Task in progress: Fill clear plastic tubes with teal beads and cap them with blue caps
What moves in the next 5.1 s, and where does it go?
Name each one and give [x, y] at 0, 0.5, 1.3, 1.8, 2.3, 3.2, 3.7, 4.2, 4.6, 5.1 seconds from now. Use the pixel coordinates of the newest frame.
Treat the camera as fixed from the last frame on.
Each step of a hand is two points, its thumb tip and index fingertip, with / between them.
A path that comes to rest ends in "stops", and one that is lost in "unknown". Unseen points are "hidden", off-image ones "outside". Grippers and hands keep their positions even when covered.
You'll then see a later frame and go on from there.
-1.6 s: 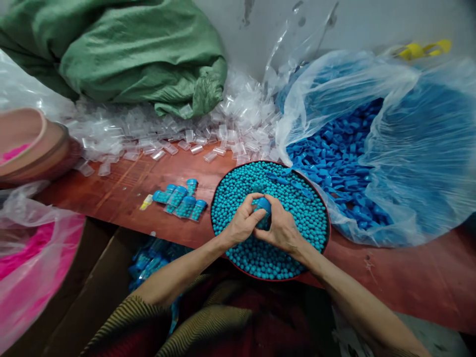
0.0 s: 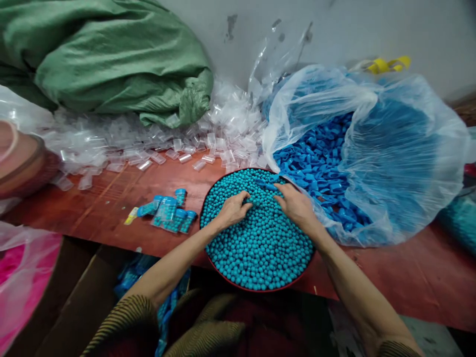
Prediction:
bead-filled clear tubes: [248, 202] [247, 203] [246, 209] [235, 209] [238, 208] [244, 217] [248, 221] [250, 225] [249, 221] [252, 227]
small bunch of blue caps: [274, 188] [269, 196] [261, 209] [252, 205] [251, 198] [247, 211] [251, 215] [255, 219] [248, 211] [251, 217]
left hand: [250, 204]/[252, 200] [249, 202]/[250, 203] [251, 211]/[252, 201] [238, 210]/[238, 202] [240, 212]/[240, 201] [249, 217]/[252, 204] [251, 221]/[253, 206] [254, 225]/[255, 214] [251, 219]/[250, 199] [255, 221]/[254, 215]

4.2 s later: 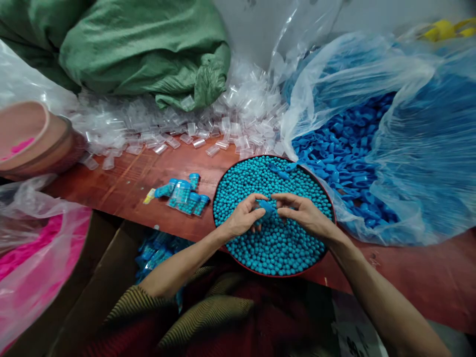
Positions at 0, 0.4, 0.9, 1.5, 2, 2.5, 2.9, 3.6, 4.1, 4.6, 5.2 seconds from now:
bead-filled clear tubes: [264, 211] [264, 207] [266, 214] [179, 197] [175, 191] [169, 191] [169, 191] [169, 191] hidden hidden hidden
small bunch of blue caps: [269, 206] [262, 197] [265, 204] hidden hidden hidden hidden hidden hidden hidden hidden
left hand: [268, 211]/[269, 201] [265, 205]/[265, 186] [270, 208]/[269, 202] [195, 190]/[189, 177] [199, 192]/[198, 183] [218, 203]/[214, 189] [217, 196]/[218, 181] [218, 194]/[219, 180] [200, 185]/[199, 174] [207, 201]/[210, 189] [156, 150]/[156, 146]
right hand: [276, 209]/[269, 200] [255, 220]/[261, 190] [253, 224]/[265, 195] [270, 212]/[274, 190] [280, 230]/[279, 212] [294, 266]/[295, 260] [279, 262]/[285, 267] [269, 217]/[258, 215] [285, 179]/[278, 179] [281, 186]/[276, 181] [270, 171]/[262, 169]

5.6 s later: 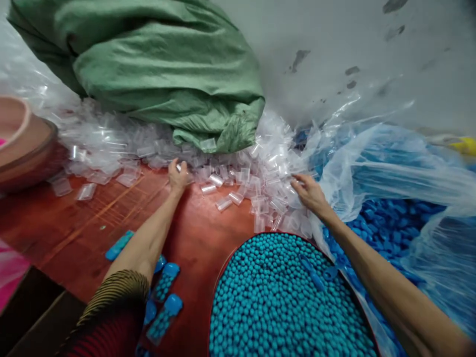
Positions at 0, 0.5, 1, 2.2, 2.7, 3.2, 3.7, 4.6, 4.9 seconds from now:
handful of empty clear tubes: [268, 188] [264, 190] [293, 226] [306, 298] [332, 318] stops
bunch of clear tubes: hidden hidden hidden [273, 282] [282, 328] [265, 322] [273, 317] [279, 321] [275, 314]
left hand: [183, 163]/[178, 158] [243, 170]/[243, 170] [294, 205]/[293, 200] [261, 298]/[269, 287] [278, 341]/[289, 326] [263, 338]/[272, 320] [271, 338]/[281, 300] [276, 342]/[287, 306] [274, 342]/[283, 291]
right hand: [290, 182]/[288, 177] [279, 182]/[278, 179] [293, 211]/[287, 210] [301, 298]/[288, 279] [294, 332]/[273, 311] [273, 287]/[267, 275] [286, 301]/[270, 296] [287, 298]/[273, 291] [304, 279]/[302, 267]

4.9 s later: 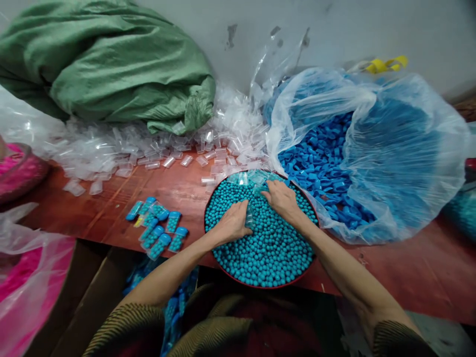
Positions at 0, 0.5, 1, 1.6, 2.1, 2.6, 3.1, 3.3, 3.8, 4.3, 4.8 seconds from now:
bunch of clear tubes: [248, 218] [251, 220] [248, 215] [235, 216] [247, 222] [251, 218] [253, 216] [251, 220] [253, 219] [253, 215] [254, 214]
small bunch of blue caps: hidden hidden hidden hidden hidden hidden hidden [282, 188] [278, 204] [279, 200] [273, 206]
left hand: [250, 233]/[251, 204] [250, 233]/[253, 207] [247, 227]/[249, 195] [230, 229]/[236, 202] [247, 237]/[249, 205] [260, 230]/[250, 198] [256, 229]/[258, 205] [253, 228]/[252, 210] [257, 227]/[253, 218] [252, 222]/[249, 216] [256, 219]/[255, 214]
right hand: [264, 193]/[264, 188] [255, 205]/[246, 201] [261, 216]/[252, 213] [243, 237]/[241, 234] [278, 202]/[273, 199] [274, 190]/[264, 189] [260, 203]/[256, 197] [277, 191]/[275, 188] [277, 208]/[275, 199] [281, 205]/[279, 200] [271, 208]/[264, 204]

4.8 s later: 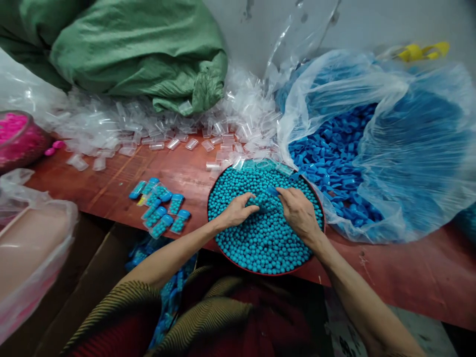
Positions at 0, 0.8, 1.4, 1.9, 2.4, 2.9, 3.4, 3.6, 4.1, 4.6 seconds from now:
bunch of clear tubes: [258, 201] [257, 206] [256, 215] [257, 210] [259, 219] [257, 222] [174, 204] [169, 206] stops
small bunch of blue caps: [278, 195] [265, 204] [258, 212] [259, 208] [259, 211] [257, 212] [182, 199] [178, 200] stops
small bunch of blue caps: hidden hidden hidden hidden hidden hidden [294, 176] [297, 176] [288, 194] [287, 191]
left hand: [259, 207]/[259, 202] [257, 215]/[260, 198] [260, 220]/[263, 210] [261, 218]/[262, 199] [261, 218]/[262, 205] [263, 218]/[261, 210] [191, 199]/[188, 189] [226, 200]/[226, 195] [264, 214]/[264, 208] [265, 214]/[266, 207]
right hand: [276, 198]/[269, 193] [272, 208]/[267, 208] [265, 219]/[261, 221] [270, 209]/[267, 193] [246, 229]/[259, 200] [243, 231]/[259, 203] [290, 190]/[285, 183] [299, 169]/[307, 163] [296, 192]/[291, 196] [284, 190]/[286, 185]

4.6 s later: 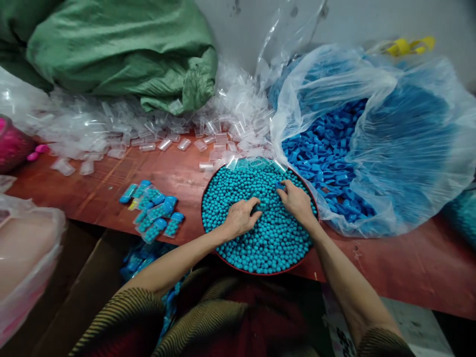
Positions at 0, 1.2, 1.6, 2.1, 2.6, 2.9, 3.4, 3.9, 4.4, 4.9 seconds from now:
bead-filled clear tubes: [257, 206] [252, 206] [253, 206] [252, 213] [252, 213] [252, 215] [252, 216] [253, 223] [160, 201] [158, 208]
small bunch of blue caps: [281, 189] [260, 205] [257, 203] [255, 210] [254, 207] [255, 211] [253, 207] [253, 213] [170, 199] [170, 198]
left hand: [259, 214]/[260, 206] [251, 207]/[253, 204] [255, 211]/[257, 196] [255, 211]/[257, 204] [254, 207]/[255, 201] [256, 212]/[256, 204] [256, 214]/[257, 199] [255, 215]/[256, 211] [168, 198]/[163, 187] [255, 206]/[258, 196]
right hand: [278, 189]/[280, 184] [265, 208]/[256, 201] [262, 206]/[258, 206] [263, 215]/[255, 213] [262, 214]/[253, 207] [267, 210]/[262, 199] [241, 233]/[253, 196] [236, 232]/[254, 202] [308, 182]/[303, 179] [303, 163]/[300, 163]

